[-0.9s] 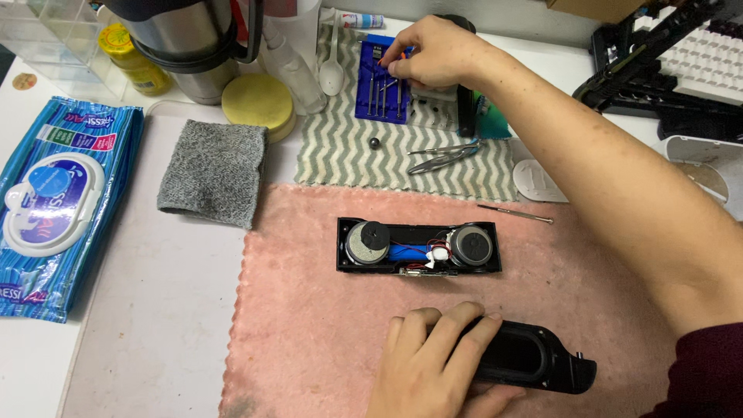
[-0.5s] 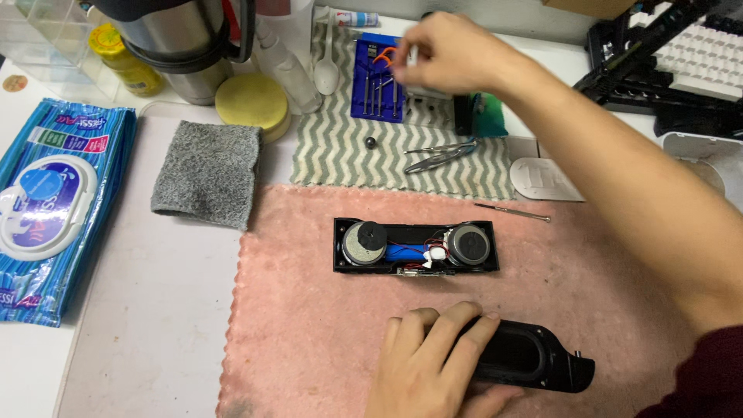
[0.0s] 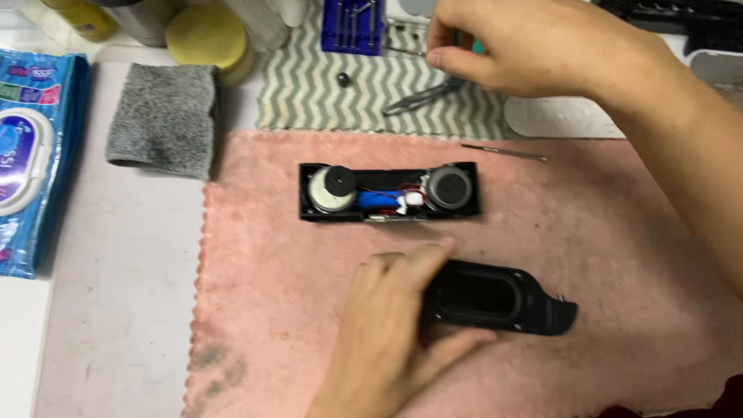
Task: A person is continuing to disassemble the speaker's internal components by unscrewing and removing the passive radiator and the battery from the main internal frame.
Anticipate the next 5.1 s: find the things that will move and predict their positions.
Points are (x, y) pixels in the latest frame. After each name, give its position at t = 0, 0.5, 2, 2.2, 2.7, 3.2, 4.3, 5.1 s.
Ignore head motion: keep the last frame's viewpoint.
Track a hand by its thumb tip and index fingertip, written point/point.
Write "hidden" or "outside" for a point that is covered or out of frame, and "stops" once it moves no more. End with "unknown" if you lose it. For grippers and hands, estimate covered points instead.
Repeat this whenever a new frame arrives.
black speaker panel with oval passive radiator: (467, 294) (470, 299) (476, 311) (474, 312) (468, 302) (463, 298) (463, 303) (481, 313)
silver precision screwdriver: (418, 53) (630, 264) (558, 317) (599, 151) (362, 13) (361, 21) hidden hidden
silver precision screwdriver: hidden hidden hidden hidden hidden outside hidden (689, 271)
left hand: (494, 341)/(447, 249) (499, 348)/(455, 261) (504, 357)/(463, 283) (506, 358)/(465, 282) (496, 350)/(459, 275) (487, 344)/(457, 273) (487, 354)/(421, 252) (525, 372)/(493, 291)
right hand: (436, 64)/(442, 65) (611, 292)/(622, 279) (586, 347)/(587, 342) (544, 209)/(555, 223) outside outside (550, 140)/(593, 99) (695, 301)/(693, 277)

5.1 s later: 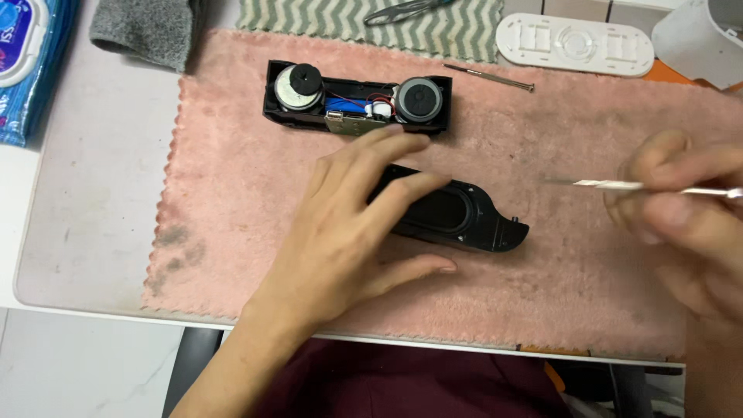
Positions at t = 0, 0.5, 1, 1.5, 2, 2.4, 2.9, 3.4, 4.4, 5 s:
silver precision screwdriver: (650, 187) (510, 231) (501, 236) (498, 245) (496, 251) (499, 245) hidden hidden hidden hidden
left hand: (460, 269)/(439, 186) (451, 247)/(437, 185) (452, 249)/(438, 186) (451, 248)/(437, 186) (454, 247)/(439, 187) (451, 253)/(438, 192) (454, 255)/(438, 191) (447, 254)/(428, 197) stops
right hand: (651, 220)/(652, 193) (490, 233)/(493, 228) (492, 236)/(488, 232) (491, 249)/(488, 239) (513, 245)/(482, 259) (501, 251)/(483, 245) (487, 266)/(534, 261) (484, 263)/(543, 264) (486, 264)/(547, 266) (488, 242)/(518, 248)

